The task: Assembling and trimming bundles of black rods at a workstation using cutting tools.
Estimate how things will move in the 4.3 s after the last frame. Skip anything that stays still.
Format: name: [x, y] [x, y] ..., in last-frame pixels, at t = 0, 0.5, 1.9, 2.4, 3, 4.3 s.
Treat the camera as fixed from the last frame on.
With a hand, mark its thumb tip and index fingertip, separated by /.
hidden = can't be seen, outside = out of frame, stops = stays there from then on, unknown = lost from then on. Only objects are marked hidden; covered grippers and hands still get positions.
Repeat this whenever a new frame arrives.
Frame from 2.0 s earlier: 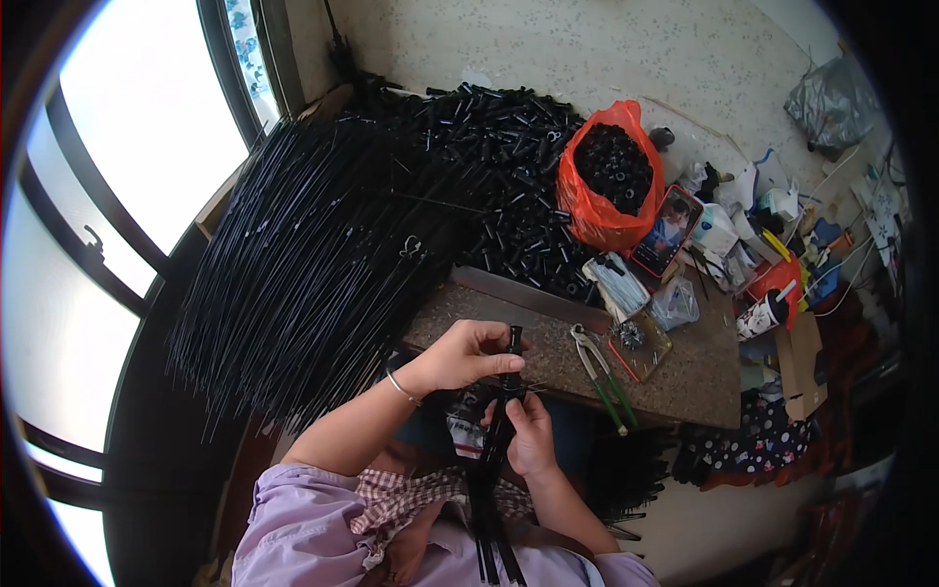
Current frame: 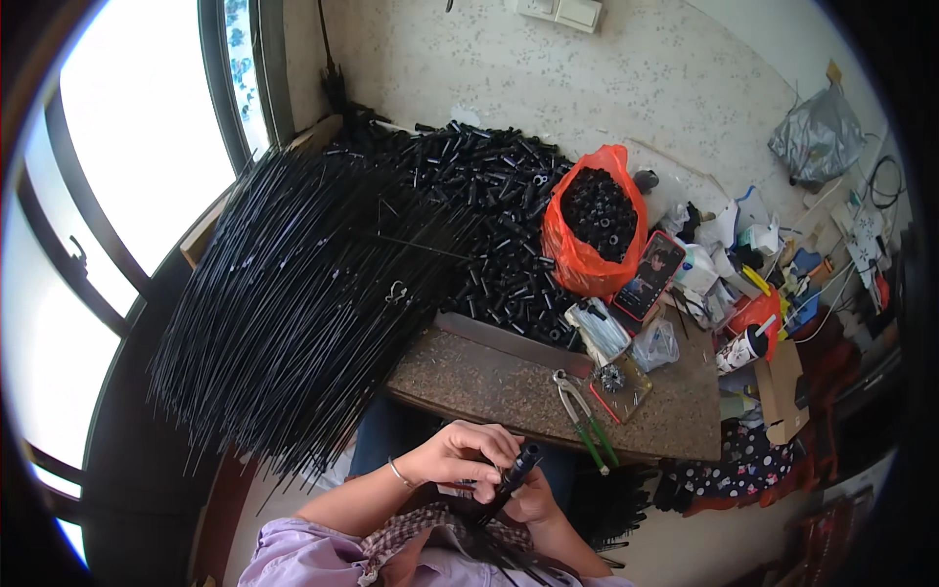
bundle of black umbrella ribs: [502, 496] [510, 437] [494, 421] [494, 421] [453, 391] [470, 394]
green-handled cutting pincers: [581, 417] [581, 417] [581, 417] [573, 412] [564, 443] [526, 465]
left hand: [489, 493]/[494, 483] [513, 470]/[516, 416] [506, 443]/[513, 412] [518, 452]/[520, 428] [512, 469]/[477, 326] [509, 484]/[504, 383]
right hand: [501, 499]/[492, 477] [514, 445]/[514, 436] [502, 443]/[518, 432] [580, 454]/[584, 438] [571, 508]/[588, 493] [534, 493]/[543, 463]

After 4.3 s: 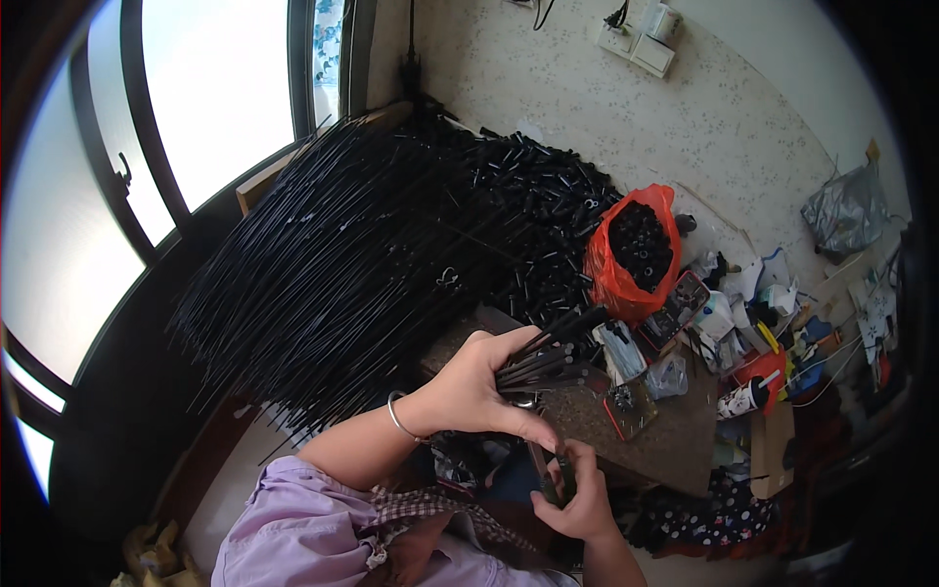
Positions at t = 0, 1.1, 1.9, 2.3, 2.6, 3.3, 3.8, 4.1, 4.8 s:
bundle of black umbrella ribs: [531, 367] [507, 369] [503, 357] [529, 359] [504, 359] [531, 366] [531, 363] [527, 369] [512, 382]
green-handled cutting pincers: [546, 455] [535, 454] [584, 427] [547, 480] [554, 435] [536, 473] [539, 458] [535, 458] [617, 378]
left hand: [552, 451]/[558, 364] [551, 408]/[536, 370] [512, 394]/[512, 384] [532, 392]/[538, 368] [546, 387]/[534, 356] [554, 455]/[560, 372] [568, 434]/[554, 385] [563, 423]/[547, 389] [550, 428]/[545, 383]
right hand: [550, 481]/[564, 454] [521, 483]/[527, 470] [603, 470]/[608, 457] [582, 500]/[547, 510] [549, 465]/[568, 438] [523, 515]/[513, 498] [528, 496]/[512, 469] [526, 499]/[511, 465] [620, 406]/[631, 398]

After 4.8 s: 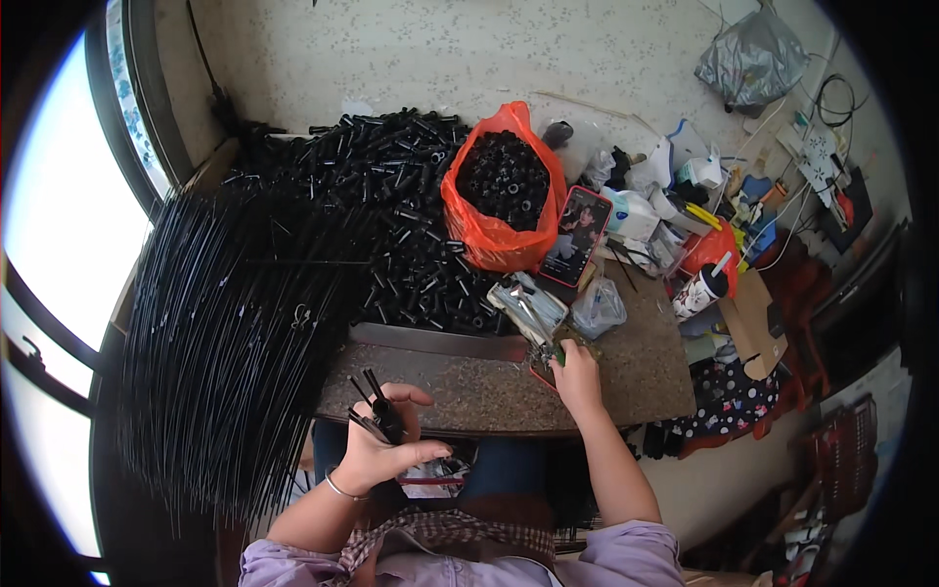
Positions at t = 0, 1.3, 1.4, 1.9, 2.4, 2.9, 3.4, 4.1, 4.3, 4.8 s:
bundle of black umbrella ribs: [384, 420] [442, 462] [412, 468] [359, 434] [387, 430] [357, 438] [269, 458] [536, 464] [470, 469] [482, 449]
green-handled cutting pincers: [540, 332] [566, 469] [532, 399] [437, 512] [463, 493] [453, 491] [519, 400] [504, 405] stops
left hand: [449, 452]/[424, 404] [498, 506]/[465, 407] [464, 503]/[454, 415] [423, 485]/[405, 432] [437, 468]/[405, 427] [425, 478]/[394, 440] [302, 484]/[294, 466] [437, 460]/[459, 468] [447, 476]/[436, 472] [483, 387]/[483, 370]
right hand: [556, 361]/[564, 347] [464, 476]/[484, 452] [476, 473]/[482, 449] [466, 533]/[438, 497] [482, 511]/[479, 484] [467, 508]/[467, 497] [525, 422]/[544, 402] [687, 476]/[644, 443] [522, 461]/[505, 440] [543, 392]/[517, 374]

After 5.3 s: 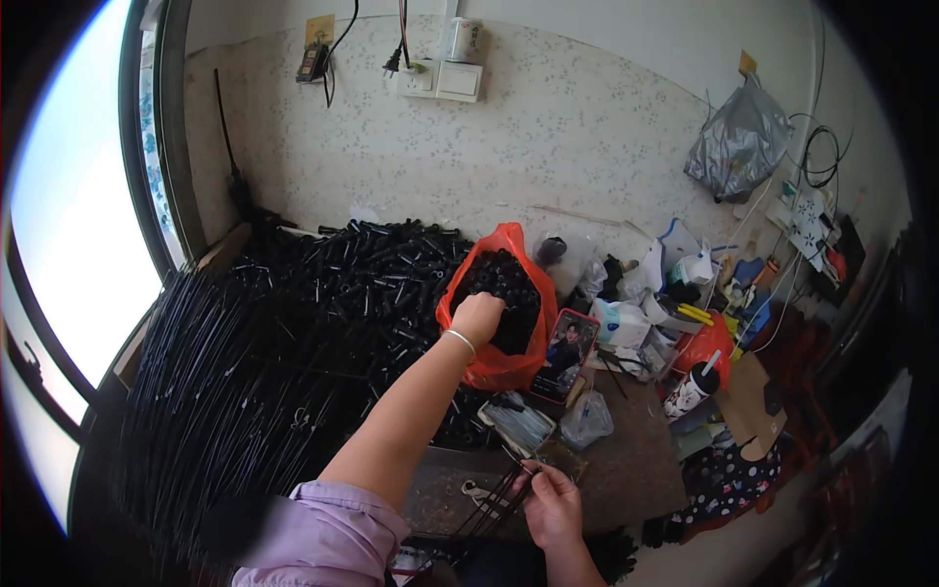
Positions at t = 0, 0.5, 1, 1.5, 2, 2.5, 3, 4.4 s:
bundle of black umbrella ribs: [487, 517] [426, 530] outside outside [430, 566] [414, 568] outside [326, 527]
green-handled cutting pincers: [491, 503] [491, 503] [491, 503] [491, 503] [491, 503] [491, 503] [491, 503] [445, 568]
small black plastic notch cap: hidden [440, 483] [367, 566] outside [446, 550] [428, 557] outside hidden
left hand: [493, 312]/[495, 309] [437, 491]/[444, 475] [354, 564]/[360, 554] outside [423, 557]/[417, 549] [437, 580]/[415, 551] outside/[442, 585] [333, 496]/[386, 498]
right hand: [540, 475]/[527, 462] [463, 523]/[455, 504] [398, 575]/[397, 558] outside/[396, 563] [453, 557]/[454, 529] [435, 565]/[436, 550] outside/[417, 518] outside/[484, 583]

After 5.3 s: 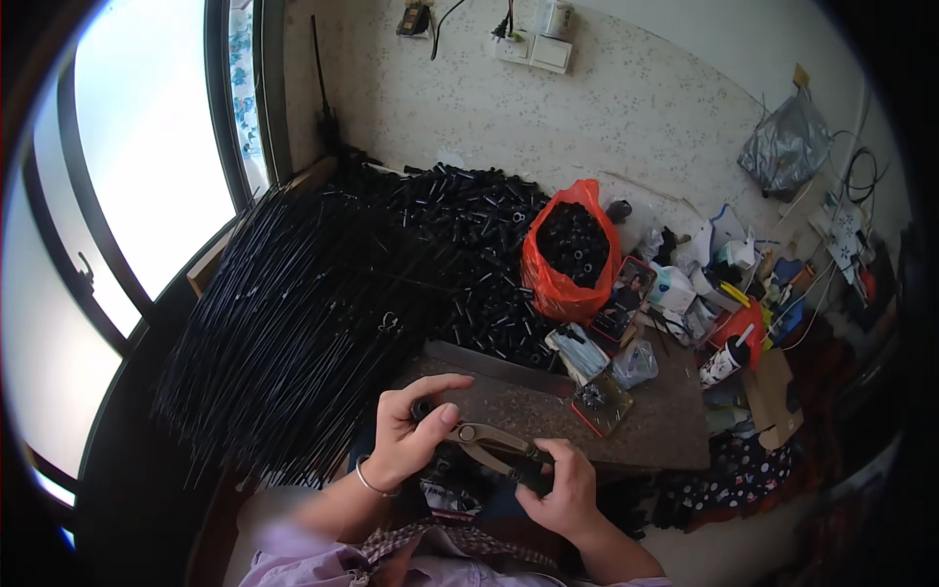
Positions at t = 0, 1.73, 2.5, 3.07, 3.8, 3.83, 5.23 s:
bundle of black umbrella ribs: [421, 415] [452, 420] [498, 406] [499, 410] [512, 462] [511, 462] [458, 418]
green-handled cutting pincers: [502, 451] [517, 481] [608, 385] [608, 380] [626, 424] [626, 425] [521, 475]
small black plastic notch cap: [421, 409] [467, 413] [474, 418] [485, 425] [520, 456] [520, 456] [469, 417]
left hand: [456, 408]/[468, 382] [517, 443]/[505, 404] [520, 437]/[508, 393] [526, 445]/[521, 402] [562, 486]/[549, 416] [561, 487]/[548, 416] [515, 432]/[502, 408]
right hand: [509, 487]/[525, 451] [514, 512]/[496, 479] [593, 416]/[601, 408] [603, 405]/[613, 398] [538, 467]/[560, 448] [537, 469]/[559, 449] [525, 506]/[521, 471]

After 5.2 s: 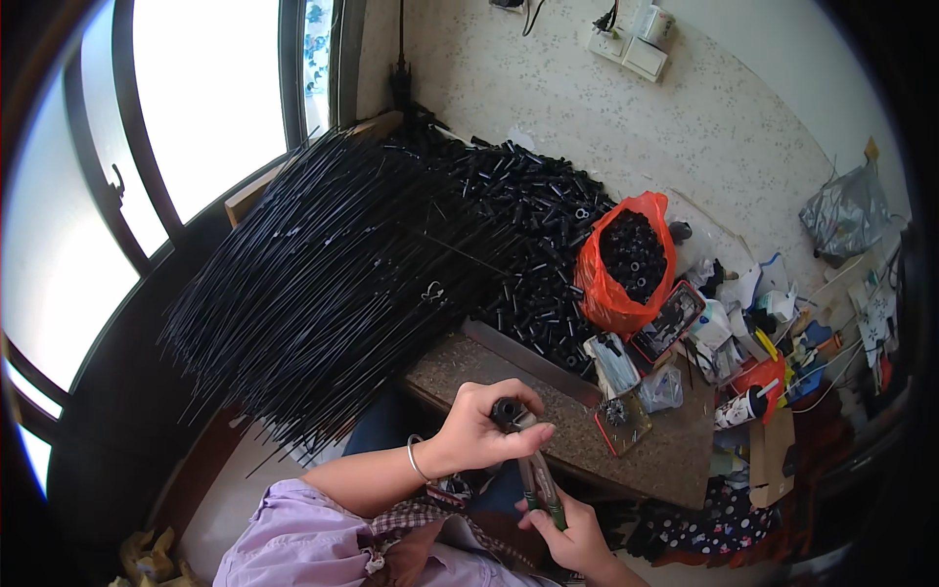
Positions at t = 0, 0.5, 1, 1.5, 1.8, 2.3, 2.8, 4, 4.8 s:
bundle of black umbrella ribs: [506, 415] [493, 419] [557, 444] [735, 372] [703, 413] [688, 443] stops
green-handled cutting pincers: [537, 478] [537, 467] [564, 428] [573, 434] stops
small black plastic notch cap: [505, 411] [495, 409] [488, 410] [765, 234] hidden hidden hidden hidden hidden
bundle of thin black rods: hidden hidden hidden hidden hidden hidden [270, 258] [585, 269] [565, 312]
left hand: [549, 436]/[539, 408] [545, 427]/[543, 392] [529, 436]/[540, 393] [541, 404]/[550, 357] [347, 277]/[346, 278] [330, 242]/[321, 242] [329, 235]/[314, 236] [600, 317]/[601, 309] [590, 363]/[601, 361]
right hand: [534, 510]/[537, 474] [531, 493]/[532, 471] [563, 455]/[585, 439] [678, 461]/[698, 448] [689, 464]/[701, 460] [628, 446]/[637, 439] [556, 439]/[559, 423] [526, 417]/[556, 384] [500, 471]/[496, 468]

